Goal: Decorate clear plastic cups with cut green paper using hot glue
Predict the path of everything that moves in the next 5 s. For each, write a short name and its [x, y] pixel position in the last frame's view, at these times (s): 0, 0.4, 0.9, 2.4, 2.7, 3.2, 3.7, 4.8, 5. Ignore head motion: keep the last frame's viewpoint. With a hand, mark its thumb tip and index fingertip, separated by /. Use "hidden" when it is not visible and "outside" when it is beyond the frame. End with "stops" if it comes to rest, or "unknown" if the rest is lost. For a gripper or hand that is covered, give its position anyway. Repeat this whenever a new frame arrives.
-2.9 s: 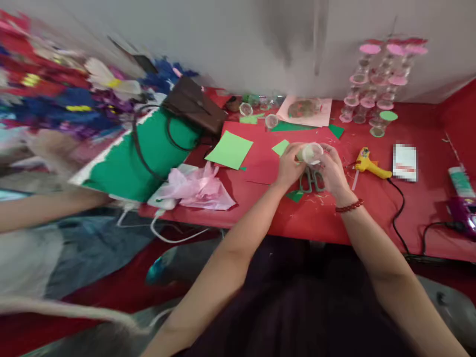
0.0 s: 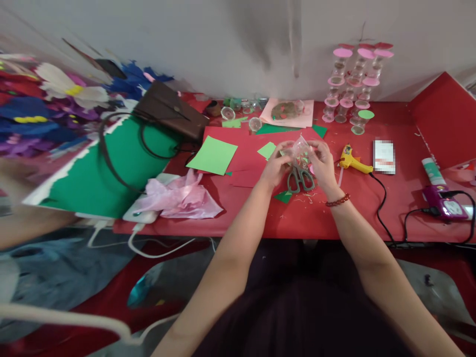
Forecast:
joined clear plastic cups with green paper discs: [295, 150] [291, 156] [289, 156] [284, 154] [284, 158] [287, 155] [289, 153] [287, 149] [285, 150]
left hand: [293, 159]/[292, 145] [288, 151]/[290, 140] [285, 143]/[289, 141] [274, 139]/[286, 133] [278, 141]/[288, 133] [282, 142]/[289, 135] [289, 149]/[284, 135] [287, 148]/[291, 137] [286, 150]/[289, 138]
right hand: [307, 146]/[306, 145] [305, 147]/[301, 158] [289, 163]/[290, 157] [302, 156]/[301, 145] [283, 172]/[288, 143] [291, 161]/[292, 141] [294, 158]/[293, 159] [303, 158]/[295, 163] [299, 159]/[295, 163]

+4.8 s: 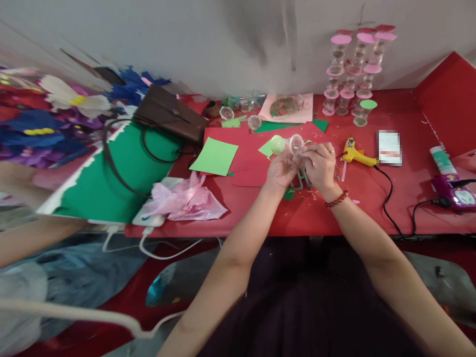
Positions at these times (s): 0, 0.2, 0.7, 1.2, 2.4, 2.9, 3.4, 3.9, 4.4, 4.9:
left hand: [287, 144]/[291, 133] [286, 146]/[289, 133] [273, 139]/[279, 133] [288, 138]/[301, 143] [308, 159]/[300, 147] [309, 158]/[301, 143] [304, 155]/[298, 143] stops
right hand: [304, 153]/[296, 160] [300, 155]/[296, 160] [313, 145]/[310, 136] [299, 145]/[302, 153] [303, 151]/[299, 149] [304, 150]/[302, 150] [303, 150]/[305, 151] [308, 149]/[308, 150] [307, 153]/[301, 152] [309, 155]/[304, 153]

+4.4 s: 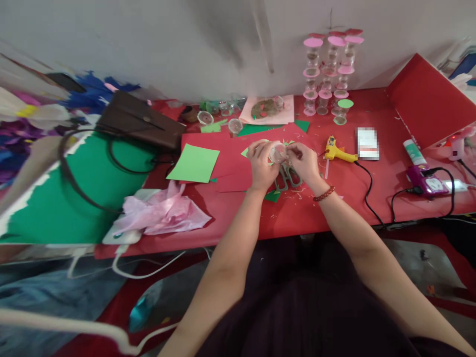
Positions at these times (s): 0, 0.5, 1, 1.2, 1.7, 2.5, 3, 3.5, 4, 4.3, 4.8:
left hand: [283, 156]/[278, 144] [284, 156]/[279, 145] [284, 157]/[281, 146] [285, 159]/[281, 147] [286, 156]/[277, 143] [280, 152]/[271, 138] [283, 155]/[282, 144] [279, 159]/[286, 146] [283, 156]/[288, 147] [279, 157]/[282, 145] [281, 153]/[284, 148]
right hand: [289, 153]/[284, 153] [292, 155]/[287, 154] [292, 156]/[288, 154] [291, 155]/[288, 154] [294, 147]/[291, 153] [281, 155]/[277, 159] [280, 150]/[280, 157] [281, 150]/[284, 158] [280, 151]/[290, 160] [281, 148]/[289, 157] [283, 152]/[288, 159]

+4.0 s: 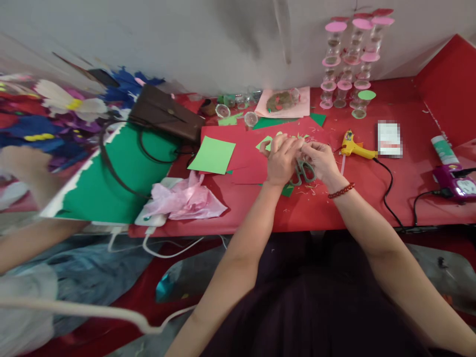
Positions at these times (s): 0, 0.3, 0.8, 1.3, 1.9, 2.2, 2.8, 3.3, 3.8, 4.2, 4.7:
left hand: [298, 151]/[303, 141] [294, 151]/[297, 139] [296, 147]/[299, 142] [296, 146]/[288, 135] [293, 144]/[281, 136] [293, 148]/[285, 140] [297, 149]/[289, 144] stops
right hand: [296, 145]/[306, 154] [297, 142]/[304, 152] [298, 146]/[304, 153] [298, 147]/[302, 154] [298, 147]/[297, 149] [297, 149]/[292, 148] [301, 154]/[297, 155] [301, 153]/[296, 154] [301, 155]/[297, 157] [301, 156]/[297, 157] [298, 157]/[294, 159]

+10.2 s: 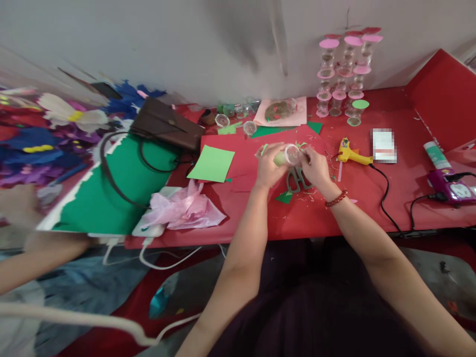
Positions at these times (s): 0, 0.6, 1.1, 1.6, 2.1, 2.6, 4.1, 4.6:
left hand: [294, 161]/[289, 146] [297, 158]/[293, 140] [288, 156]/[284, 141] [291, 154]/[289, 146] [290, 154]/[289, 156] stops
right hand: [298, 154]/[299, 160] [302, 155]/[300, 161] [306, 151]/[305, 149] [294, 157]/[288, 159] [295, 163]/[290, 162] [294, 158]/[288, 158] [295, 160]/[289, 162] [296, 156]/[293, 158]

